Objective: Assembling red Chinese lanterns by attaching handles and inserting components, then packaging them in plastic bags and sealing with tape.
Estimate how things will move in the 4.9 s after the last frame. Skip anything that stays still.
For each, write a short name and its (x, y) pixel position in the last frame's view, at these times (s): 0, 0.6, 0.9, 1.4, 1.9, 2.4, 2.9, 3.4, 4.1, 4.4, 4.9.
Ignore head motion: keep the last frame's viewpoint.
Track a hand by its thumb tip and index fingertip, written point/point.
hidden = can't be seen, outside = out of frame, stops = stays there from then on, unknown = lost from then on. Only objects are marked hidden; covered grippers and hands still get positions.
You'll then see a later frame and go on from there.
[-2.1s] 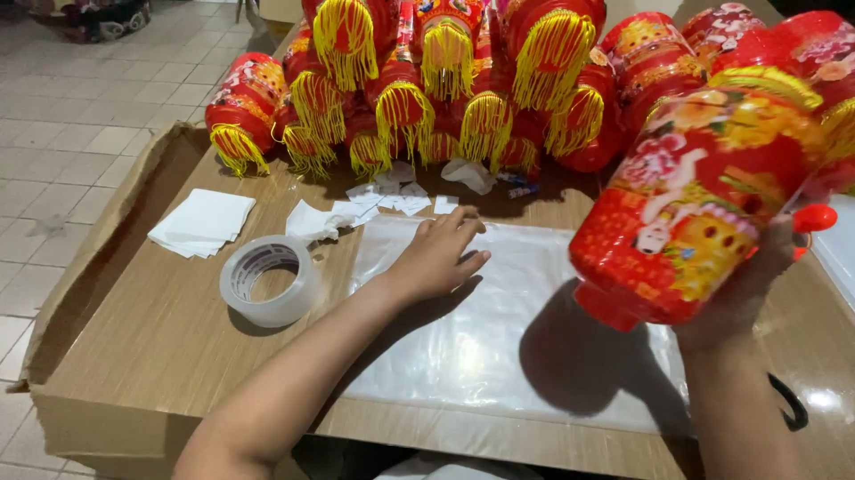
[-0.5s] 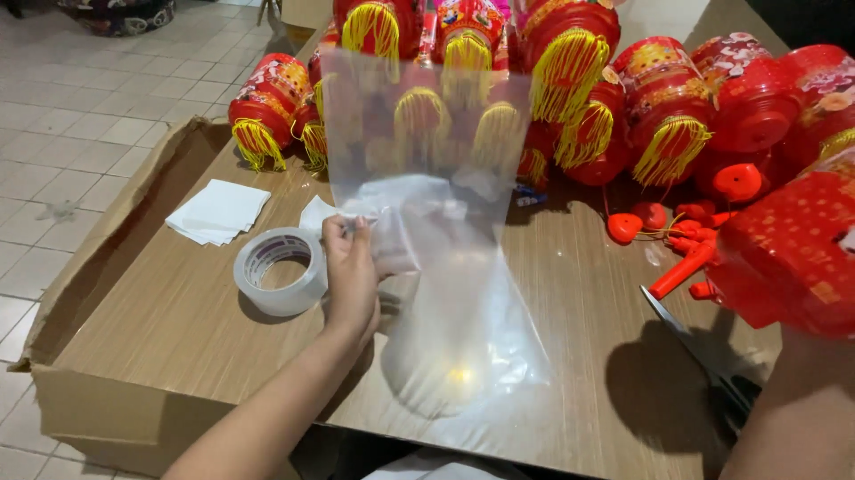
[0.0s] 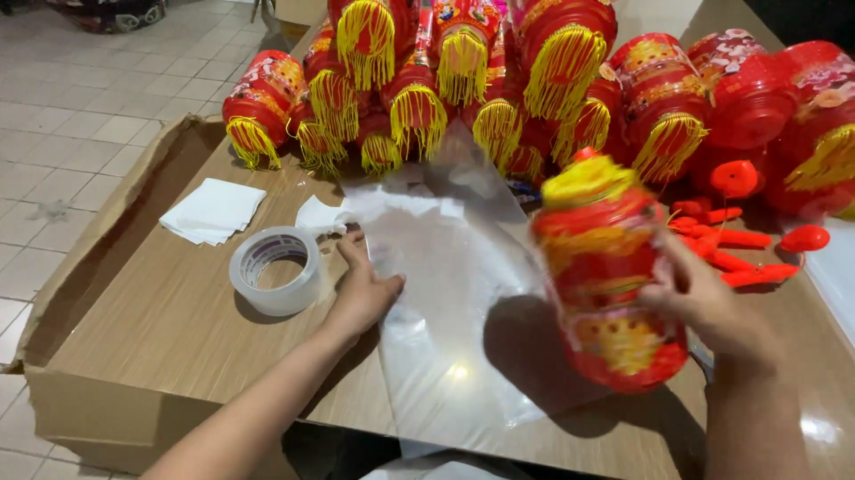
red lantern with yellow tassel: (608, 283) (515, 327) (508, 328) stops
clear plastic bag: (461, 307) (487, 299) stops
red plastic handle tube: (618, 253) (494, 225) (501, 209) (516, 233) (495, 235) (489, 233) (486, 242) (488, 230) (487, 226) (459, 183) (441, 163)
small red handle cap: hidden hidden (540, 237) (558, 240) (552, 241) (552, 239) (545, 246) (549, 241) (549, 240) (556, 236) (548, 247)
left hand: (398, 275)/(367, 241) (449, 244)/(444, 228) (508, 241)/(508, 196) (511, 245)/(506, 220) (486, 250)/(486, 219) (483, 249)/(480, 221) (477, 225)/(458, 262) (481, 226)/(472, 230) (479, 226)/(477, 217) (434, 178)/(431, 207) (423, 167)/(440, 182)
right hand: (649, 294)/(628, 232) (490, 299)/(490, 243) (538, 253)/(522, 209) (547, 251)/(540, 234) (541, 258)/(543, 229) (539, 255)/(541, 228) (530, 265)/(534, 240) (537, 258)/(544, 231) (537, 258)/(544, 231) (541, 255)/(550, 223) (560, 208)/(554, 193)

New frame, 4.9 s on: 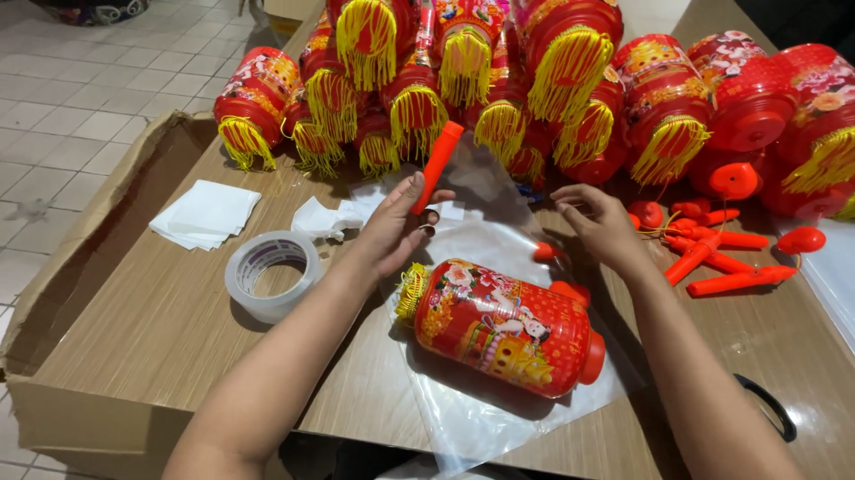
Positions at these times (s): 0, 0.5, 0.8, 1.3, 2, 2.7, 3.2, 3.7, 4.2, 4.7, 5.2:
red plastic handle tube: (437, 167) (447, 181) (461, 184) (485, 211) (476, 207) (474, 207) (476, 218) (478, 222) (478, 235) (475, 247) (480, 248)
blue and white battery: hidden (546, 209) (561, 192) (538, 182) hidden hidden hidden hidden hidden hidden hidden
blue and white battery: hidden hidden hidden hidden hidden hidden (542, 169) (507, 186) (519, 211) (517, 231) (506, 229)
left hand: (419, 171)/(436, 186) (448, 201)/(453, 192) (462, 217)/(455, 195) (473, 236)/(474, 223) (467, 237)/(473, 220) (464, 238)/(470, 221) (467, 248)/(475, 225) (470, 251)/(479, 230) (467, 256)/(477, 236) (461, 263)/(470, 244) (468, 269)/(477, 251)
right hand: (557, 211)/(551, 196) (535, 217)/(536, 203) (561, 201)/(564, 185) (550, 186)/(558, 162) (537, 180)/(532, 166) (519, 206)/(535, 192) (537, 179)/(538, 168) (498, 205)/(497, 184) (506, 237)/(510, 214) (511, 247)/(514, 227) (507, 248)/(497, 222)

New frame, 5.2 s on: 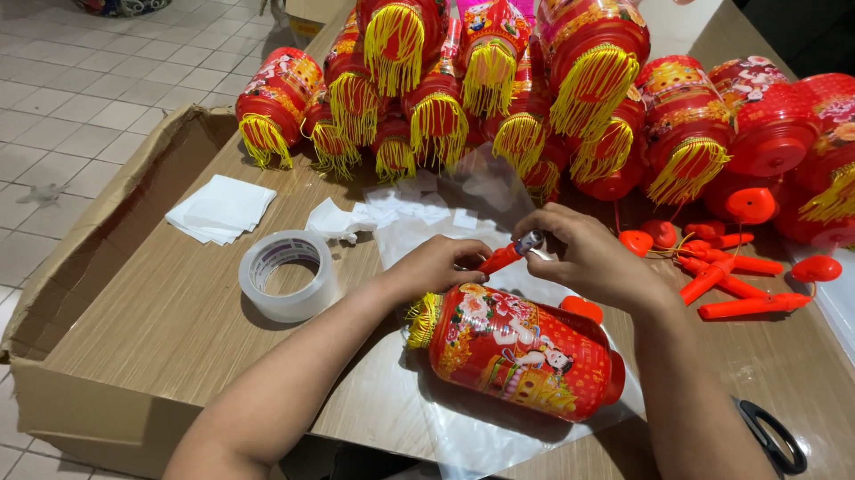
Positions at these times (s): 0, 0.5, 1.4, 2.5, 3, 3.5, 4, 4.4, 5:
red plastic handle tube: (497, 260) (482, 248) (500, 257) (496, 267) (495, 272) stops
small red handle cap: (565, 269) (565, 269) (538, 255) (533, 269) (529, 273) (527, 273) stops
blue and white battery: (528, 243) (489, 229) hidden hidden hidden hidden hidden hidden hidden
left hand: (484, 281)/(494, 263) (478, 276)/(481, 254) (503, 262)/(515, 242) (502, 277)/(508, 255) (503, 281)/(508, 261) (502, 282)/(508, 264) (505, 279)/(516, 269) (502, 272)/(514, 271) (502, 277)/(512, 276)
right hand: (527, 262)/(518, 235) (565, 267)/(561, 240) (529, 273)/(533, 242) (529, 286)/(530, 259) (525, 288)/(526, 261) (522, 288)/(522, 262) (526, 294)/(525, 271) stops

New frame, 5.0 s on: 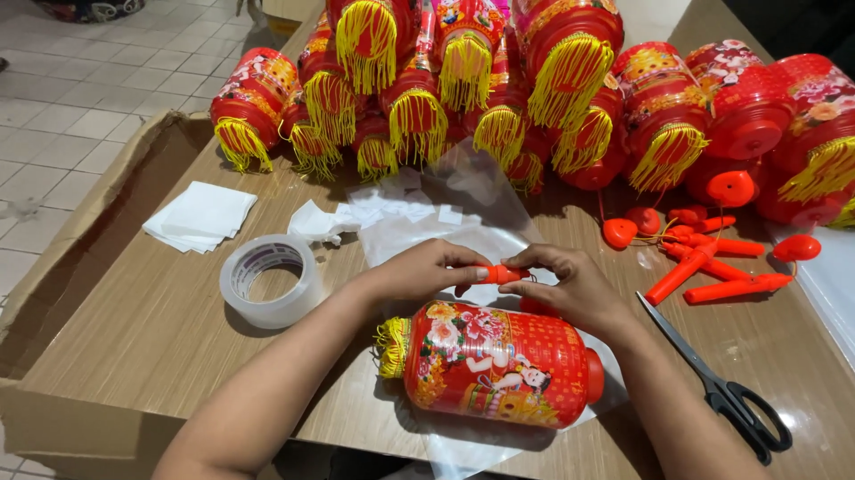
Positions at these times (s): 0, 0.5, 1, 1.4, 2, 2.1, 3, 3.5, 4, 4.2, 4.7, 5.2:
red lantern with yellow tassel: (497, 365) (497, 365) (497, 365) (497, 365) (497, 365) (497, 365) (497, 365) (497, 365) (497, 365) (497, 365) (503, 359) (455, 317)
red plastic handle tube: (481, 275) (473, 273) (477, 273) (483, 278) (484, 273) (484, 272) (487, 274) (489, 276) (482, 269) (482, 269) (485, 251) (428, 190)
small red handle cap: (510, 275) (506, 274) (504, 274) (502, 278) (512, 274) (506, 271) (508, 273) (511, 274) (513, 267) (514, 267) (515, 245) (443, 162)
left hand: (486, 273)/(496, 271) (482, 279)/(485, 272) (486, 284)/(496, 259) (490, 287)/(498, 267) (491, 284)/(490, 267) (490, 284)/(490, 268) (488, 283)/(493, 264) (494, 288)/(491, 266) (486, 277)/(487, 270) (485, 277)/(487, 269) (478, 262)/(476, 252) (433, 202)/(433, 200)
right hand: (505, 292)/(505, 267) (495, 290)/(492, 274) (500, 260)/(490, 288) (499, 271)/(493, 305) (502, 284)/(494, 270) (499, 274)/(491, 279) (501, 281)/(486, 279) (502, 279)/(486, 282) (506, 277)/(489, 266) (504, 277)/(488, 261) (544, 227)/(525, 228) (546, 230)/(534, 245)

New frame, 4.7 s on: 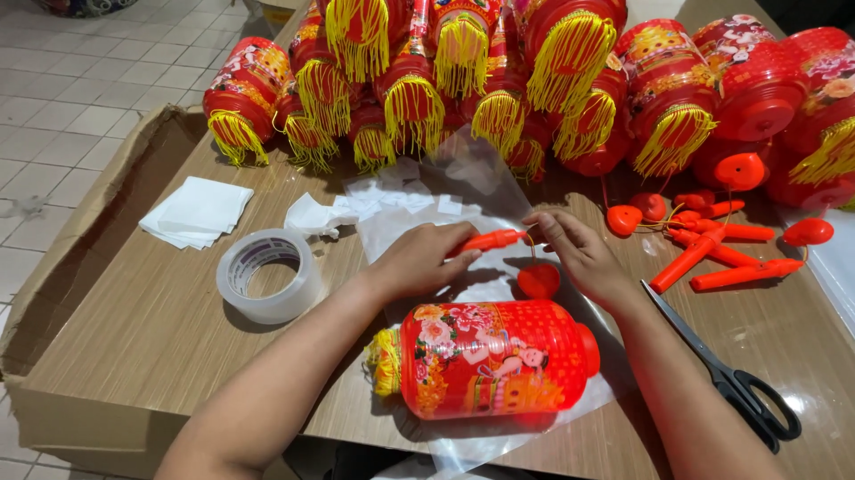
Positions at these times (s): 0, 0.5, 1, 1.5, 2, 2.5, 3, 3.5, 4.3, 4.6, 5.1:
red lantern with yellow tassel: (492, 360) (446, 315) (466, 298) (521, 242) (524, 229) (518, 235) (512, 244) (512, 244) (515, 267) (523, 259) (537, 243)
red plastic handle tube: (484, 243) (424, 181) (421, 176) (429, 174) (423, 168) (411, 161) (408, 173) (414, 172) (426, 174) stops
small red handle cap: (514, 236) (439, 151) (432, 141) (440, 146) (432, 135) (418, 126) (416, 138) (423, 142) (436, 141) stops
left hand: (476, 254)/(475, 244) (429, 193)/(430, 191) (418, 189)/(424, 184) (420, 184)/(430, 193) (417, 186)/(427, 182) (404, 178)/(416, 177) (399, 179)/(413, 185) (407, 175)/(418, 190) (420, 185)/(430, 180) (423, 186)/(431, 183) (422, 186)/(429, 189)
right hand: (543, 217)/(524, 218) (546, 220)/(534, 235) (493, 250)/(496, 239) (545, 233)/(567, 176) (538, 284)/(570, 170) (532, 291)/(552, 182) (528, 300)/(542, 196) (532, 298)/(547, 191) (556, 217)/(522, 231) (568, 202)/(522, 236) (574, 186)/(531, 223)

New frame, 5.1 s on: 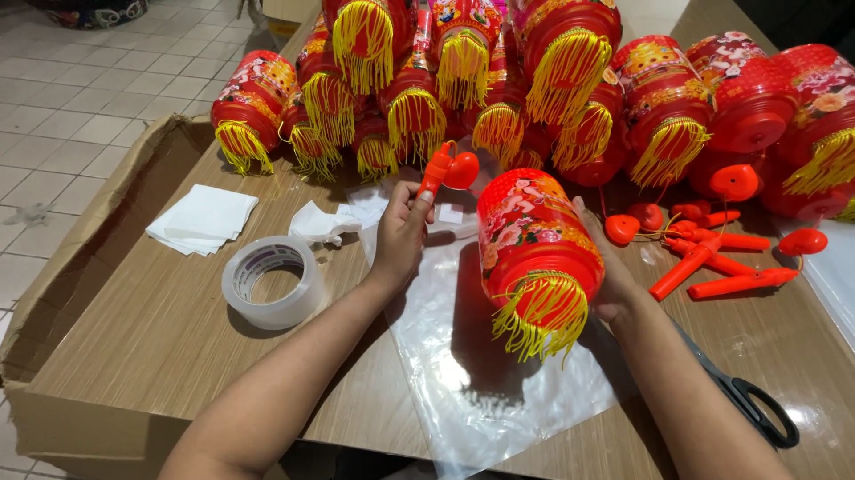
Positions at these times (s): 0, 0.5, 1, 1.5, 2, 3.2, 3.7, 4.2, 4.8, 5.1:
red lantern with yellow tassel: (537, 249) (529, 253) (564, 227) (571, 215) (585, 219) stops
red plastic handle tube: (430, 181) (437, 184) (419, 190) (435, 201) (490, 256) (499, 260) (461, 285) (488, 263) (447, 288) (483, 275)
small red handle cap: (444, 153) (451, 164) (432, 152) (450, 174) (518, 240) (523, 251) (518, 264) (520, 257) (505, 278) (515, 266)
left hand: (425, 194)/(431, 197) (431, 189)/(435, 204) (437, 202)/(425, 195) (453, 215)/(444, 202) (497, 277)/(496, 247) (507, 276)/(505, 245) (493, 265)/(499, 286) (502, 270)/(505, 259) (481, 270)/(468, 290) (497, 299)/(493, 271)
right hand: (573, 195)/(531, 230) (576, 193)/(521, 221) (556, 251)/(604, 167) (546, 257)/(564, 186) (523, 238)/(527, 260) (516, 245)/(517, 255) (509, 275)/(509, 262) (507, 262)/(509, 255) (498, 299)/(494, 280) (505, 282)/(503, 263)

